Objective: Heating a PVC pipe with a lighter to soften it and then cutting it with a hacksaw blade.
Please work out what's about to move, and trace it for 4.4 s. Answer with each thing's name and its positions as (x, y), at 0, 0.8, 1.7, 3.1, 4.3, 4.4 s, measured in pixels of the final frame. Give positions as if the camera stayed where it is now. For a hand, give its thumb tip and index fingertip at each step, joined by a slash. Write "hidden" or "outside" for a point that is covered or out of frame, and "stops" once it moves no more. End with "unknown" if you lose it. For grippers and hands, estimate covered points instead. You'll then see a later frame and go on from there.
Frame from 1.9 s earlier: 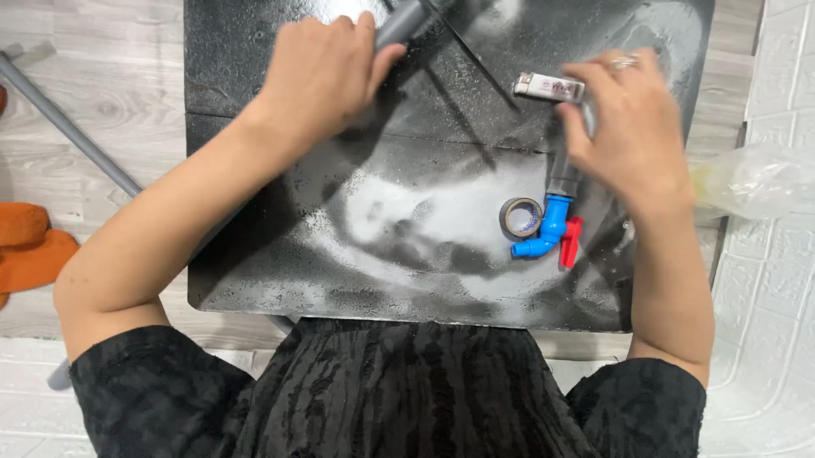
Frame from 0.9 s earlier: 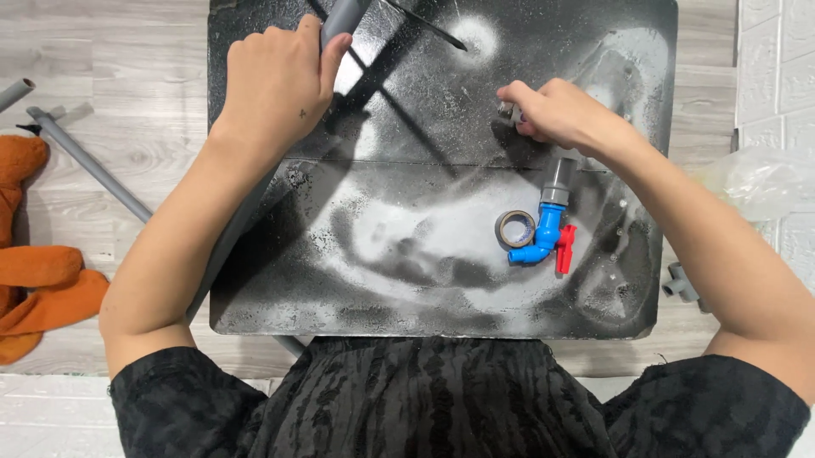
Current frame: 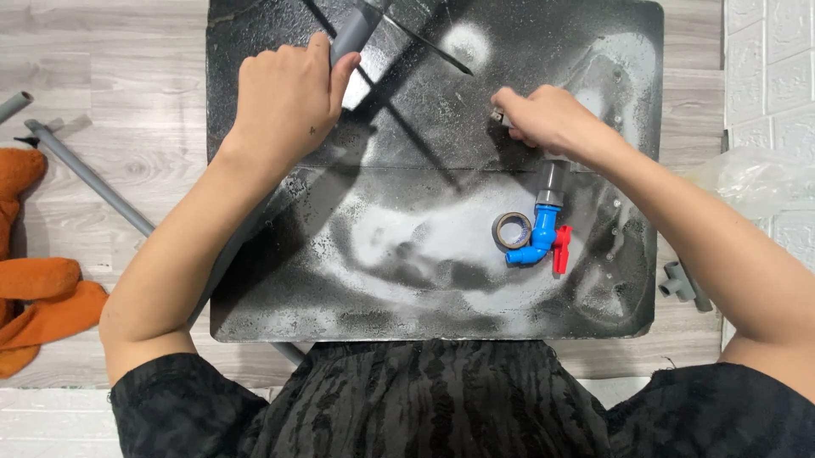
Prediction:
white lighter with purple print: (502, 117) (548, 91) (462, 149) (463, 159) (470, 169) (467, 171)
long gray PVC pipe: (299, 140) (316, 154) (326, 180) stops
left hand: (353, 56)/(314, 72) (377, 96)/(348, 90) (460, 146)/(464, 136) (466, 148)/(468, 138) (484, 174)/(484, 158) (482, 173)/(481, 158)
right hand: (496, 94)/(514, 138) (571, 63)/(545, 121) (477, 139)/(462, 175) (474, 146)/(444, 192) (474, 154)/(466, 203) (472, 154)/(465, 206)

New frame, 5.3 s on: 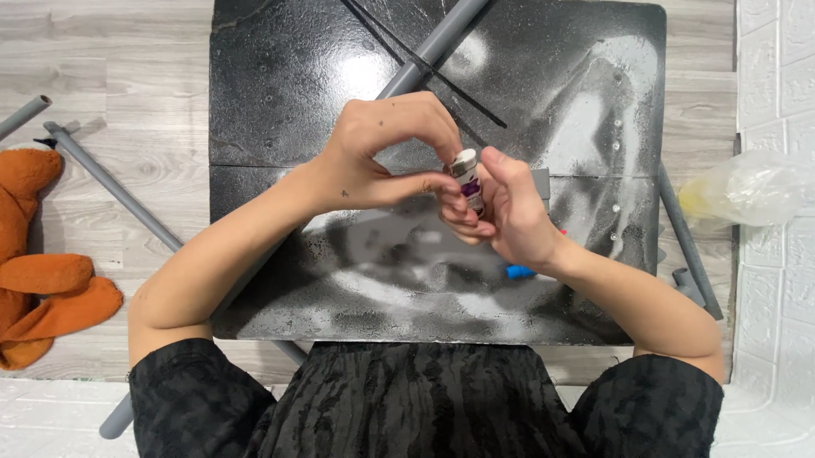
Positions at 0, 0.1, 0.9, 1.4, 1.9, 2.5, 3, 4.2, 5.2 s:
white lighter with purple print: (469, 182) (467, 188) (464, 161) (444, 212) (469, 161) (453, 165) (516, 116) hidden (481, 132)
long gray PVC pipe: (318, 184) (318, 184) (318, 184) (318, 184) (318, 184) (318, 184) (318, 183) (254, 181) (267, 181)
left hand: (471, 179)/(461, 167) (468, 184)/(455, 175) (465, 155)/(468, 146) (416, 125)/(435, 134) (454, 164)/(466, 153) (443, 164)/(457, 151) (401, 146)/(377, 92) (282, 66)/(250, 72) (311, 85)/(274, 78)
right hand: (487, 146)/(456, 203) (483, 155)/(451, 207) (477, 158)/(447, 168) (448, 225)/(439, 203) (467, 171)/(469, 145) (448, 181)/(450, 171) (513, 85)/(509, 141) (493, 109)/(524, 134) (460, 146)/(506, 139)

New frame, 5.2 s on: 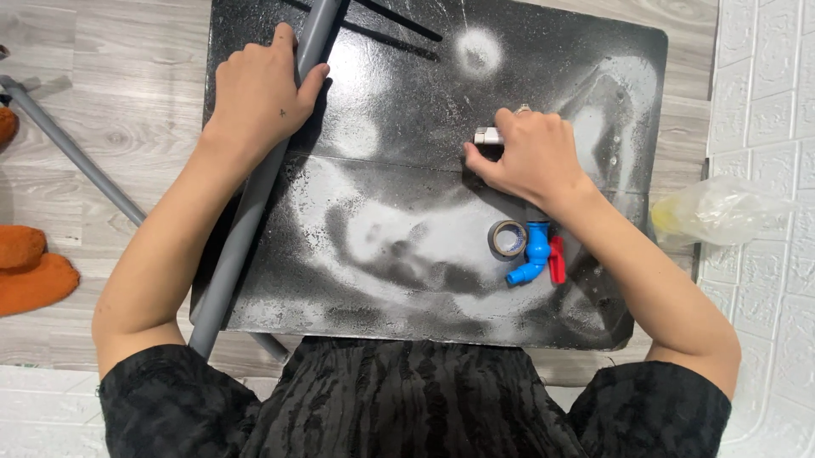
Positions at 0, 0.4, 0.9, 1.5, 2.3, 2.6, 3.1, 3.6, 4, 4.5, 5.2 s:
white lighter with purple print: (490, 135) (502, 133) (513, 133) (572, 120) (568, 116) (558, 120) (543, 141) (500, 175) (492, 177) (542, 115) (558, 120)
long gray PVC pipe: (267, 165) (269, 165) (268, 166) (314, 164) (323, 162) (325, 163) (328, 172) (328, 172) (328, 172) (314, 171) (316, 174)
left hand: (322, 68)/(283, 57) (322, 69)/(284, 56) (320, 84)/(284, 63) (367, 116)/(343, 95) (381, 113)/(359, 82) (382, 112)/(360, 82) (411, 121)/(421, 121) (496, 175)/(489, 170) (489, 175)/(481, 173) (372, 127)/(348, 98) (373, 124)/(346, 102)
right hand: (469, 146)/(514, 144) (490, 136)/(523, 143) (518, 150)/(516, 133) (591, 101)/(572, 154) (604, 79)/(564, 145) (577, 90)/(556, 149) (564, 118)/(536, 177) (517, 162)/(473, 193) (508, 162)/(478, 199) (550, 102)/(557, 139) (561, 102)/(559, 142)

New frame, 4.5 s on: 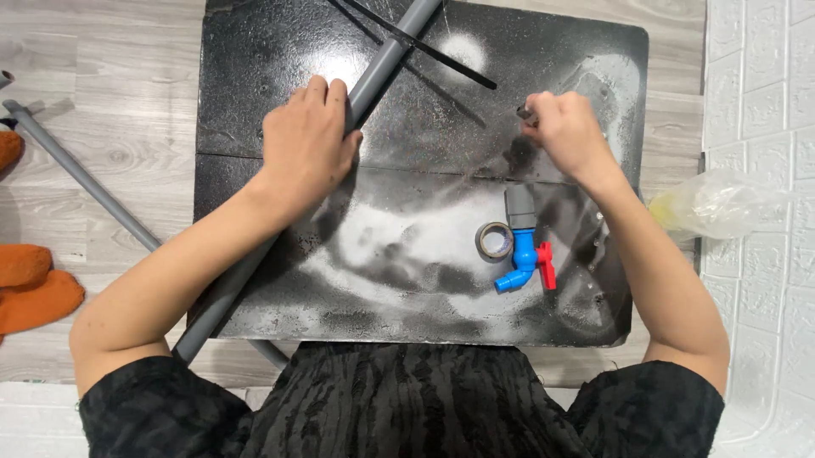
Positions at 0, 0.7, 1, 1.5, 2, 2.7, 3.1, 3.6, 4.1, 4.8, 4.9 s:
white lighter with purple print: (526, 114) (540, 119) (511, 134) (492, 136) (483, 140) (519, 145) (480, 135) (517, 142) (483, 138) (526, 143) (539, 138)
right hand: (532, 101)/(541, 138) (541, 101)/(542, 140) (495, 126)/(520, 155) (473, 145)/(500, 144) (470, 148)/(502, 151) (500, 159)/(537, 156) (468, 143)/(501, 141) (528, 168)/(540, 150) (469, 144)/(504, 147) (553, 163)/(543, 148) (564, 159)/(549, 141)

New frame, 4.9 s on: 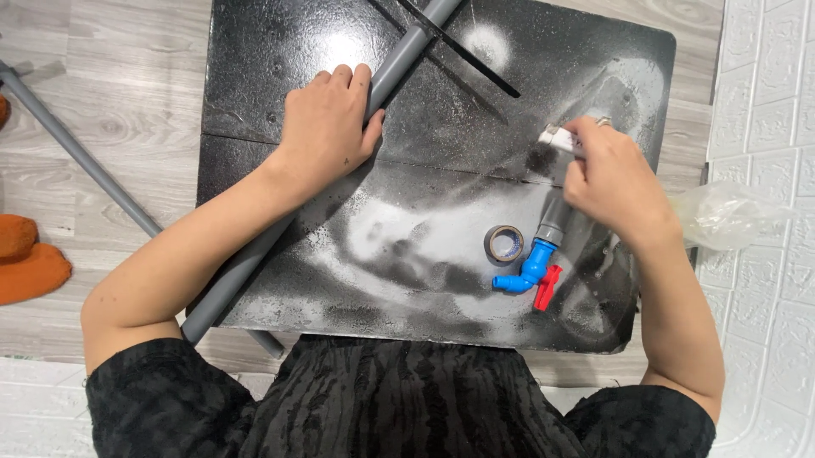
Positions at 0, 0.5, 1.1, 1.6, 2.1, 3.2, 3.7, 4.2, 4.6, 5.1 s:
white lighter with purple print: (562, 140) (545, 145) (592, 96) (594, 101) (583, 118) (593, 132) stops
long gray PVC pipe: (317, 165) (320, 166) (320, 167) (320, 167) (322, 166) (366, 150) (372, 163) stops
black hacksaw blade: (448, 38) (448, 38) (448, 38) (448, 38) (448, 38) (448, 38) (474, 87) (492, 92) (495, 117) (463, 76)
left hand: (383, 110)/(358, 92) (413, 117)/(378, 85) (384, 42)/(346, 76) (397, 60)/(374, 67) (371, 121)/(354, 100) (416, 155)/(409, 111) (418, 149)/(402, 123) (428, 149)/(398, 132) stops
right hand: (586, 163)/(570, 144) (540, 161)/(514, 157) (585, 106)/(573, 99) (585, 114)/(578, 109) (572, 133)/(591, 112) (580, 146)/(581, 105) (522, 177)/(526, 166) (546, 172)/(556, 178) (555, 202)/(566, 206) (531, 163)/(539, 169)

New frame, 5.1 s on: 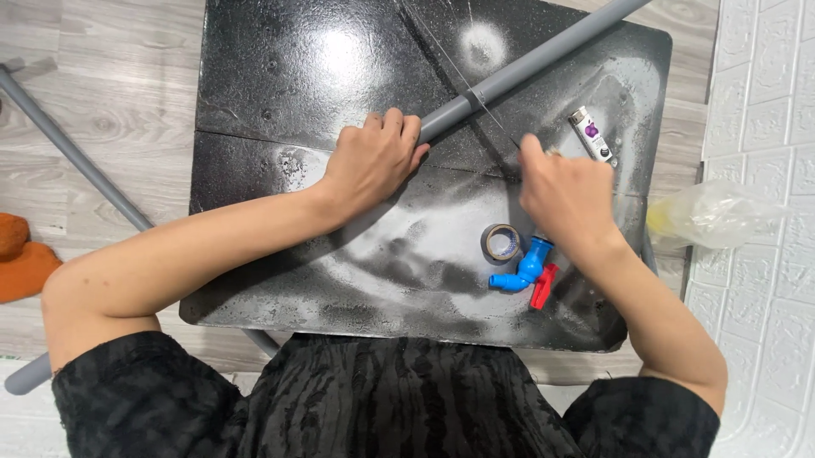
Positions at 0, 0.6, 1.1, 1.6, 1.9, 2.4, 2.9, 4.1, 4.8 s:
black hacksaw blade: (461, 76) (471, 86) (490, 107) (498, 117) (469, 81) (467, 81) (465, 75) (467, 81) (491, 110)
right hand: (529, 164)/(537, 170) (539, 166)/(544, 172) (563, 184)/(576, 200) (568, 194)/(585, 209) (515, 128)/(531, 140) (509, 119)/(524, 124) (504, 116)/(518, 121) (508, 126)/(522, 133) (559, 178)/(571, 192)

